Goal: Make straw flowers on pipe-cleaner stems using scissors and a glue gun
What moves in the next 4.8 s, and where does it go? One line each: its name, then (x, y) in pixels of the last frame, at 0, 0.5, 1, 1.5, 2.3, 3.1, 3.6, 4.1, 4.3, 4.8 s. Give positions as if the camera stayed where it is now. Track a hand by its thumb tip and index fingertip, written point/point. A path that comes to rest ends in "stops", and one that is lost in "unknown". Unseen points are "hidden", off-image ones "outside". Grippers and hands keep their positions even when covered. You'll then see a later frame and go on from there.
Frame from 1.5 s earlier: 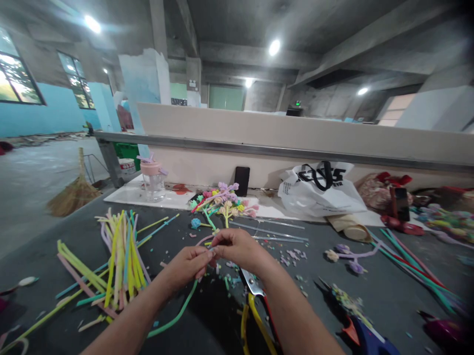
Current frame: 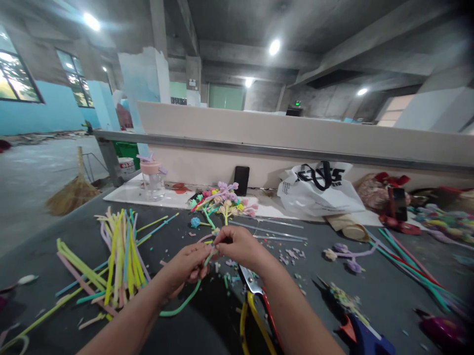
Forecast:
green pipe-cleaner stem with straw flower head: (196, 290) (198, 293) (199, 293) (212, 252) (159, 288) (209, 289) (207, 291) (213, 299) (212, 299) (213, 305)
left hand: (214, 246)/(212, 261) (216, 251)/(211, 264) (216, 250)/(211, 264) (212, 255)/(214, 258) (207, 260)/(211, 262) (221, 248)/(221, 263) (221, 252)/(221, 262) (218, 248)/(226, 261) (222, 252)/(224, 262) (224, 263)/(220, 269)
right hand: (219, 248)/(216, 248) (219, 251)/(214, 251) (220, 251)/(215, 250) (221, 250)/(216, 249) (222, 252)/(217, 249) (227, 232)/(221, 234) (225, 249)/(220, 244) (223, 245)/(222, 244) (231, 225)/(232, 229) (250, 269)/(246, 262)

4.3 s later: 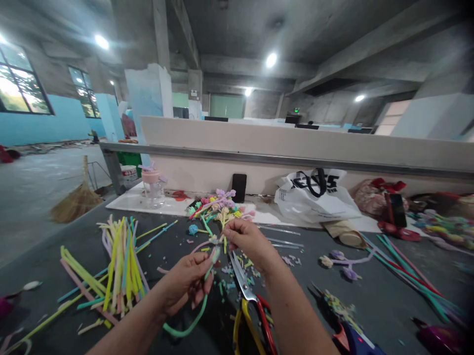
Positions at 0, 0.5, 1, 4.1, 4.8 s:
green pipe-cleaner stem with straw flower head: (204, 304) (205, 309) (223, 315) (246, 319) (247, 318)
blue glue gun: (350, 333) (350, 333) outside (320, 311) (350, 328)
left hand: (214, 257)/(217, 268) (217, 269)/(214, 274) (242, 273)/(236, 278) (252, 280)/(249, 290) (251, 284)/(245, 285)
right hand: (224, 231)/(225, 236) (243, 275)/(240, 268) outside (307, 319)/(310, 283) (358, 317)/(348, 308)

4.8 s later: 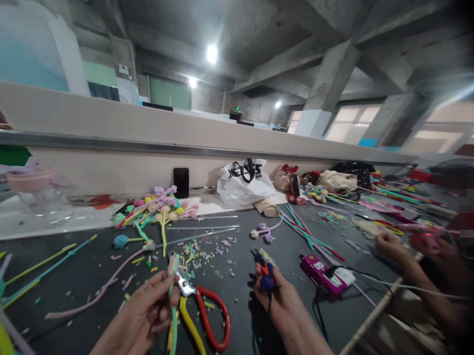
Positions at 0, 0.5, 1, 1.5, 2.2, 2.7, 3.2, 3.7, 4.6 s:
green pipe-cleaner stem with straw flower head: (175, 316) (171, 330) (191, 323) (153, 341) (146, 332) outside outside outside outside
blue glue gun: (265, 277) (262, 281) (258, 287) (252, 295) stops
pink pipe-cleaner stem with flower: (107, 284) (107, 284) (107, 284) (107, 284) (94, 261) (87, 266) stops
small yellow straw piece: hidden hidden hidden hidden hidden (178, 289) (172, 296) (157, 306) (164, 301)
left hand: (179, 280)/(177, 281) (178, 278)/(177, 285) (187, 331)/(194, 329) (145, 350)/(161, 346) (146, 320)/(155, 325) (156, 304)/(155, 314) (163, 309)/(160, 323) (164, 311)/(159, 325) (163, 318)/(160, 331)

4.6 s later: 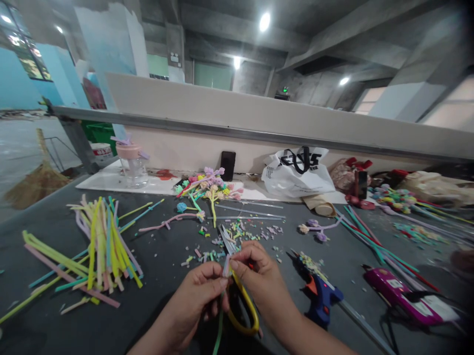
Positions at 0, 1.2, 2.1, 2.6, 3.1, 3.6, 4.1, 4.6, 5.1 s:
green pipe-cleaner stem with straw flower head: (221, 318) (220, 316) (220, 321) (221, 314) (158, 317) (161, 308) (209, 302) (218, 320) (215, 331)
small yellow straw piece: (230, 264) (227, 262) (235, 273) (234, 273) (238, 283) (233, 273) (228, 263) (230, 269) (236, 274)
left hand: (229, 277)/(226, 286) (226, 275)/(223, 283) (234, 285)/(231, 290) (233, 282)/(231, 289) (227, 292)/(231, 299) (233, 301)/(235, 302) (223, 271)/(226, 287) (228, 282)/(232, 292) (238, 287)/(232, 309)
right hand: (233, 262)/(234, 264) (241, 273)/(239, 285) (234, 272)/(233, 263) (240, 266)/(236, 258) (241, 279)/(239, 273) (238, 283)/(244, 281) (271, 269)/(267, 283) (253, 270)/(251, 258) (242, 278)/(243, 267)

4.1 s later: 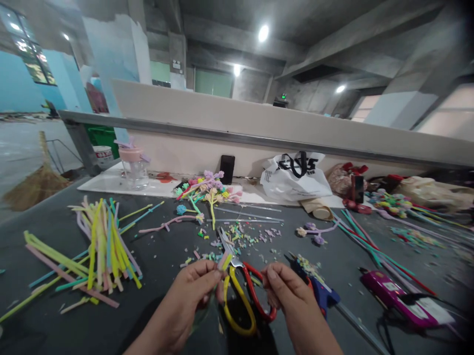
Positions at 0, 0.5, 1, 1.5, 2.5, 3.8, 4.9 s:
green pipe-cleaner stem with straw flower head: (207, 301) (216, 318) (213, 328) (229, 283) (225, 277) (184, 293) (160, 305)
small yellow straw piece: (227, 262) (228, 269) (234, 273) (235, 279) hidden (195, 234) hidden
left hand: (221, 271)/(224, 286) (226, 281)/(230, 291) (236, 285)/(229, 307) (230, 284)/(227, 303) (217, 281)/(226, 260) (196, 249)/(199, 253) (193, 251)/(189, 251)
right hand: (268, 269)/(264, 282) (250, 269)/(249, 258) (240, 277)/(241, 267) (246, 272)/(246, 262) (255, 285)/(260, 285) unknown

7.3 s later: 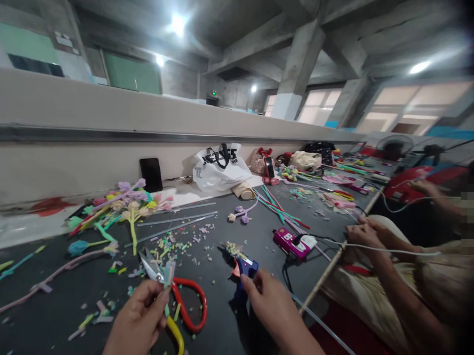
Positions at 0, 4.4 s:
green pipe-cleaner stem with straw flower head: (166, 301) (154, 335)
right hand: (246, 277)/(253, 290) (244, 279)/(237, 282)

